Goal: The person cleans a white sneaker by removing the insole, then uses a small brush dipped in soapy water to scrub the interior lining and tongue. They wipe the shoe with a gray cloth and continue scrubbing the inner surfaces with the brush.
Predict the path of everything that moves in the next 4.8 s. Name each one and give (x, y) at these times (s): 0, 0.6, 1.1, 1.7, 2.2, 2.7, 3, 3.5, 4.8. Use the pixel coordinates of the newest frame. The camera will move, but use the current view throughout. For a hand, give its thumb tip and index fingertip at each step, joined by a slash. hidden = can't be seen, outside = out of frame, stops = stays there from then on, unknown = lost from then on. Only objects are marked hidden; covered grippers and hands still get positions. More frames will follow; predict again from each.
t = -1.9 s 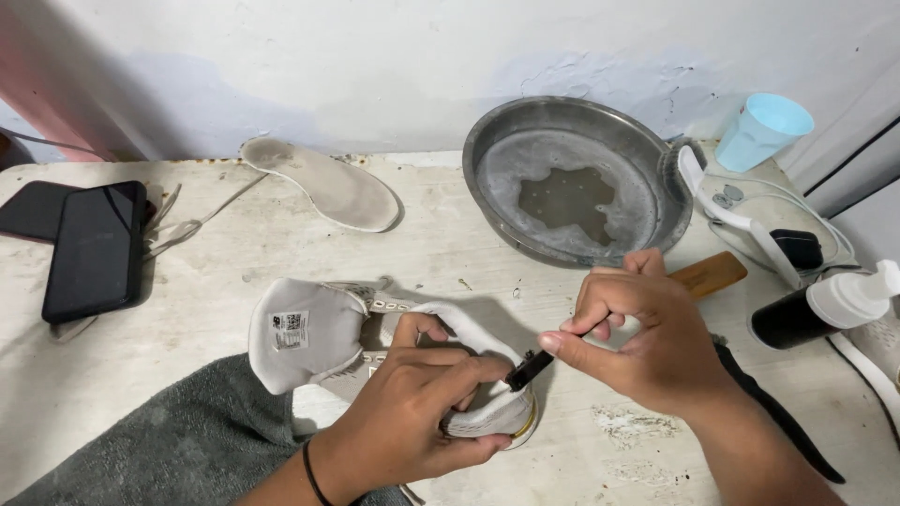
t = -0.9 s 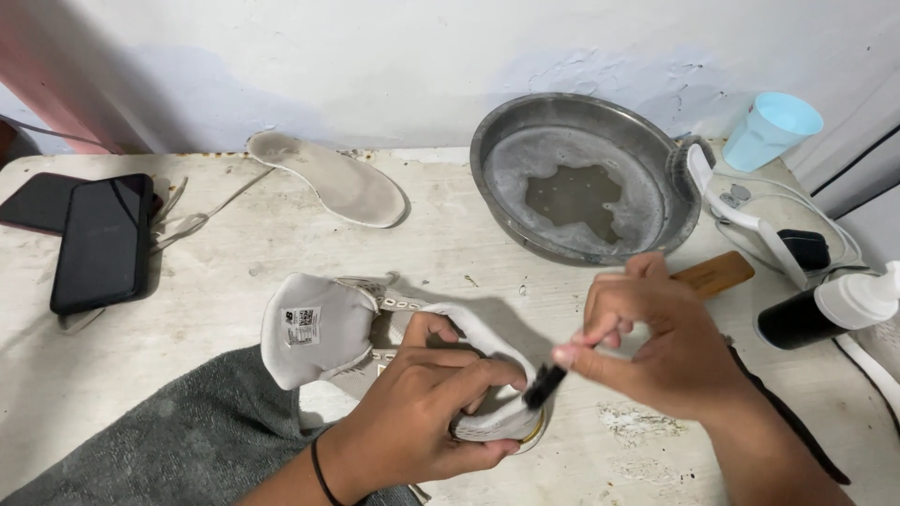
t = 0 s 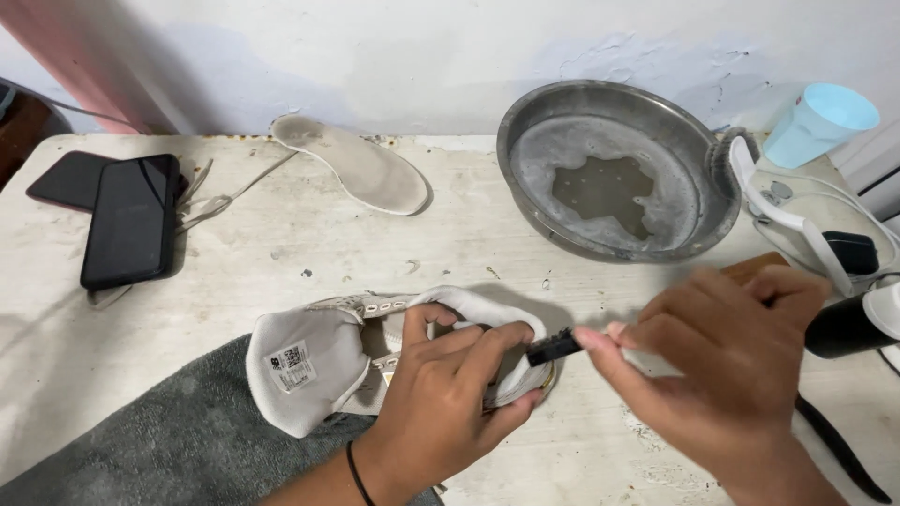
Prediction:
small thin black brush: (633, 327) (631, 328) (634, 326) (627, 334) (653, 330) (644, 341) (630, 368) (615, 379) (646, 340)
left hand: (544, 391)/(526, 336) (542, 376)/(525, 329) (541, 379)/(526, 330) (549, 379)/(534, 330) (540, 384)/(547, 344) (534, 377)/(546, 343) (556, 382)/(552, 347) (525, 394)/(549, 349) (550, 377)/(546, 345)
right hand: (568, 316)/(636, 364) (557, 319)/(617, 358) (558, 319)/(629, 360) (557, 327)/(624, 375) (581, 328)/(643, 375) (578, 329)/(642, 379) (573, 342)/(632, 381) (558, 355)/(619, 393) (573, 332)/(630, 373)

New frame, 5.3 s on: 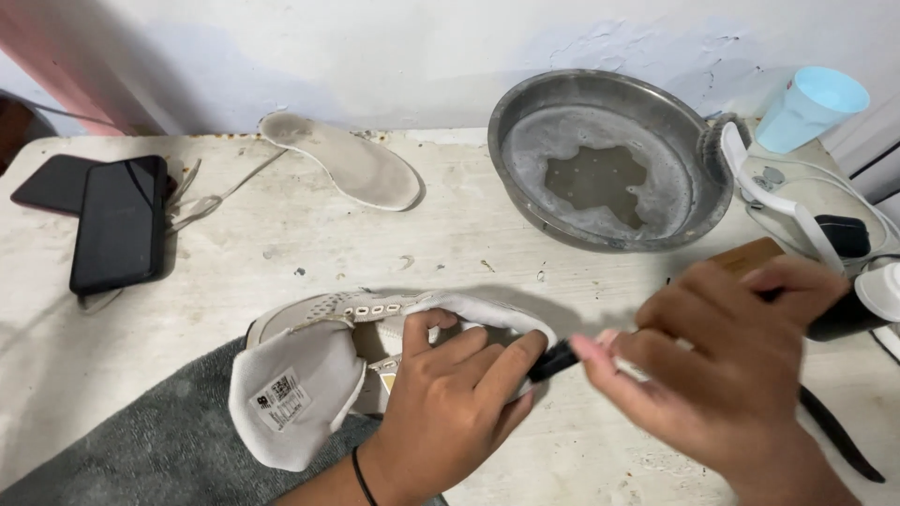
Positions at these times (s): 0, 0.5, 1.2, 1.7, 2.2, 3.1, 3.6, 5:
white sneaker with raised tongue: (380, 363) (379, 363) (377, 360) (379, 364) (383, 374) (459, 313) (460, 311) (456, 323)
small thin black brush: (636, 333) (630, 349) (622, 334) (608, 353) (609, 352) (615, 310) (602, 332) (607, 312)
left hand: (541, 367)/(538, 342) (548, 371)/(539, 339) (544, 368)/(531, 337) (544, 370)/(534, 339) (528, 381)/(532, 342) (524, 431)/(498, 406) (528, 428)/(503, 400) (370, 330)/(387, 296)
right hand: (579, 314)/(632, 367) (580, 314)/(627, 362) (566, 312)/(624, 367) (569, 315)/(616, 361) (573, 323)/(627, 361) (572, 306)/(605, 328) (564, 324)/(597, 333) outside

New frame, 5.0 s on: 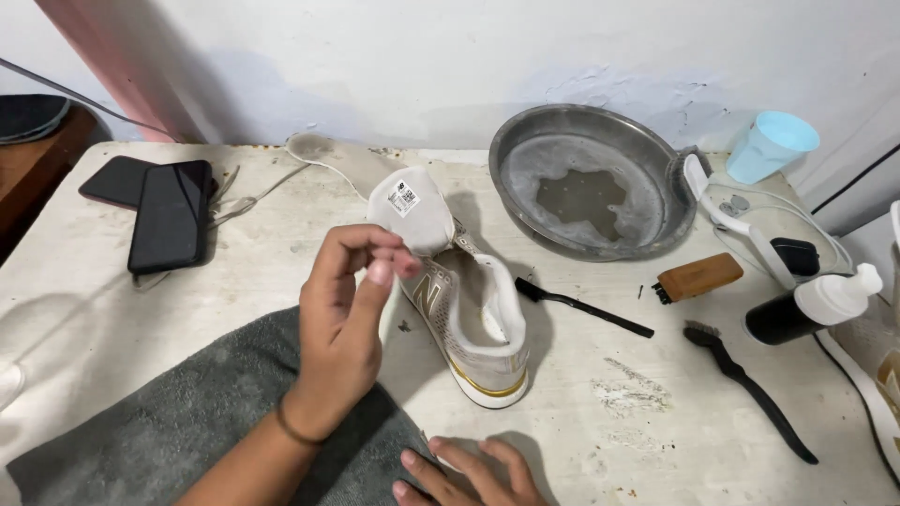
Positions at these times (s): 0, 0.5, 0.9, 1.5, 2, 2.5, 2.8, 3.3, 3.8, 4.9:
white sneaker with raised tongue: (458, 302) (458, 302) (456, 318) (440, 289) (466, 288) (464, 305) (465, 312) (456, 313) (467, 289) (466, 275)
gray cloth: (225, 419) (225, 419) (317, 417) (388, 408) (372, 404) (373, 406) (267, 378) (337, 450) (295, 374) (295, 374)
left hand: (392, 288)/(404, 268) outside/(376, 458) (365, 453)/(405, 454) (495, 378)/(480, 380) (511, 352)/(490, 360) (447, 358)/(446, 371) (115, 411)/(156, 341) (400, 384)/(402, 357) (427, 294)/(422, 303) (406, 268)/(428, 256)
right hand: (402, 494)/(394, 476) (506, 415)/(494, 339) (487, 431)/(489, 351) (501, 386)/(501, 345) (501, 377)/(481, 325) (479, 406)/(472, 329) (489, 415)/(489, 313) (536, 338)/(532, 298) (465, 373)/(534, 251) (510, 354)/(568, 278)

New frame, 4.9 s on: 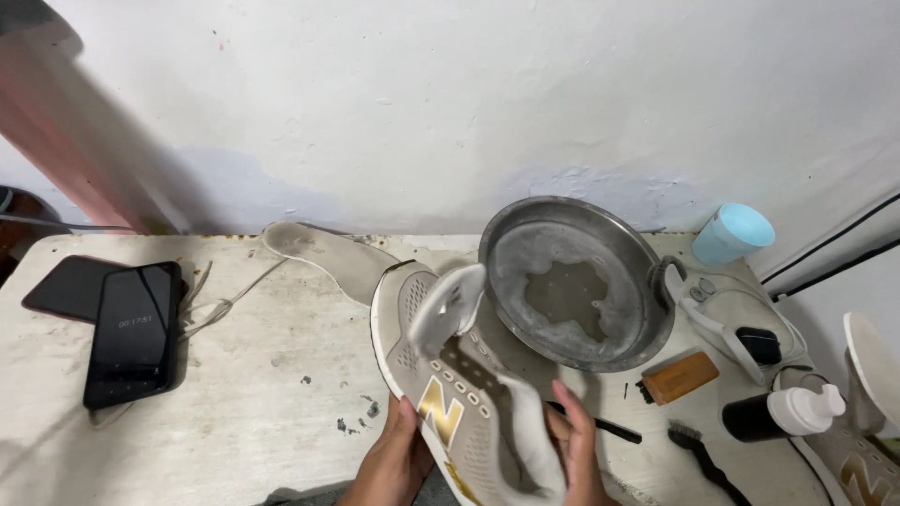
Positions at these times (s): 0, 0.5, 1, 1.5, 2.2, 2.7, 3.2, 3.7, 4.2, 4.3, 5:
white sneaker with raised tongue: (464, 394) (440, 398) (451, 421) (469, 429) (477, 424) (474, 433) (459, 424) (434, 416) (427, 412) (424, 412) (417, 416)
small thin black brush: (596, 422) (596, 422) (596, 422) (596, 422) (596, 422) (596, 422) (596, 422) (596, 422) (619, 417) (624, 410) (605, 308)
left hand: (404, 395)/(422, 364) (393, 374)/(452, 380) (391, 389)/(431, 371) (399, 396)/(434, 379) (425, 403)/(427, 398) outside/(484, 445) (490, 497)/(451, 471) (469, 454)/(454, 446) (469, 454)/(456, 437) stops
right hand: (510, 476)/(561, 384) (495, 478)/(502, 436) (520, 458)/(523, 424) (526, 464)/(526, 401) (518, 488)/(509, 363) (528, 429)/(499, 383) (682, 409)/(673, 421) (597, 432)/(592, 398) (624, 430)/(629, 426) (628, 421)/(637, 418) (622, 313)/(606, 308)

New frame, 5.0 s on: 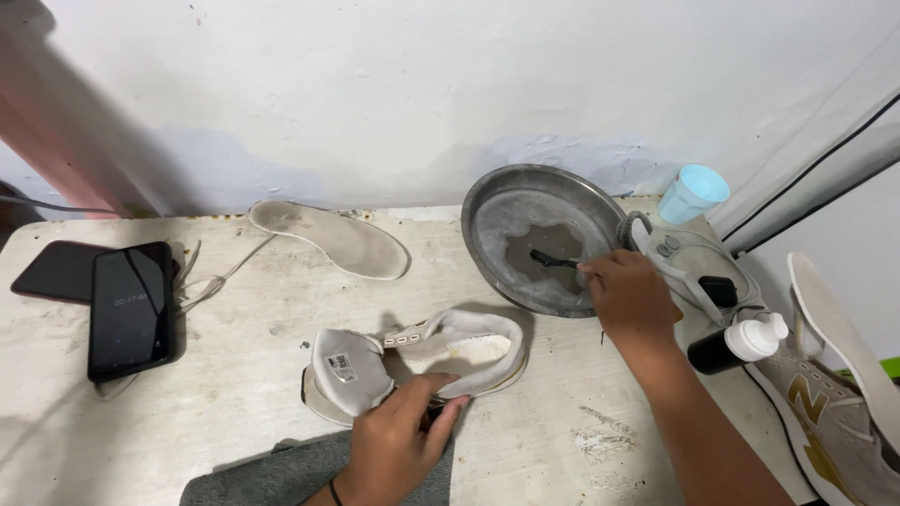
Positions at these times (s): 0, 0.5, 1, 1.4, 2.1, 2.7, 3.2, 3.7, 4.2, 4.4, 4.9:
white sneaker with raised tongue: (415, 365) (413, 368) (415, 365) (412, 361) (386, 355) stops
small thin black brush: (582, 267) (606, 259) (613, 272) (625, 243) (548, 323) (514, 365) (504, 362) (490, 376) (498, 366) (494, 367) (482, 380)
left hand: (461, 399)/(452, 382) (458, 400)/(453, 384) (456, 396)/(450, 385) (454, 394)/(448, 381) (431, 370)/(428, 361) (436, 372)/(432, 360) (441, 374)/(437, 370) (444, 372)/(435, 371) (446, 374)/(436, 366) stops
right hand: (597, 270)/(582, 267) (626, 267)/(613, 264) (631, 273)/(620, 262) (633, 249)/(630, 245) (542, 321)/(549, 320) (490, 368)/(512, 366) (473, 365)/(506, 373) (463, 371)/(494, 383) (464, 374)/(493, 380) (459, 374)/(491, 380) (456, 373)/(487, 385)

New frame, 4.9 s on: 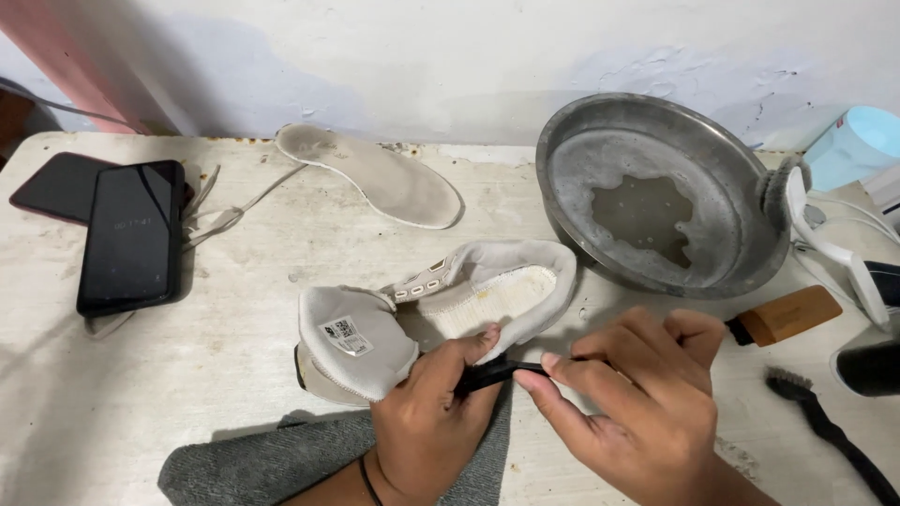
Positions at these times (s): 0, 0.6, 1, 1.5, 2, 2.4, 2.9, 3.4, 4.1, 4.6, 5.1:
small thin black brush: (565, 371) (574, 346) (594, 319) (573, 342) (590, 320) (580, 325) (596, 314) (607, 307) (591, 321) (590, 329) (616, 313)
left hand: (505, 350)/(489, 338) (494, 345)/(488, 339) (493, 343)/(483, 345) (493, 343)/(484, 341) (487, 343)/(486, 343) (488, 345)/(483, 347) (492, 345)/(487, 347) (497, 347)/(489, 349) (494, 350)/(485, 348) (503, 357)/(496, 356) (500, 352)/(493, 351)
right hand: (524, 355)/(568, 378) (539, 347)/(591, 366) (556, 328)/(592, 339) (546, 345)/(586, 351) (548, 331)/(586, 341) (545, 331)/(586, 345) (547, 327)/(587, 338) (560, 321)/(600, 332) (553, 326)/(591, 336) (558, 332)/(594, 337) (568, 326)/(604, 332)

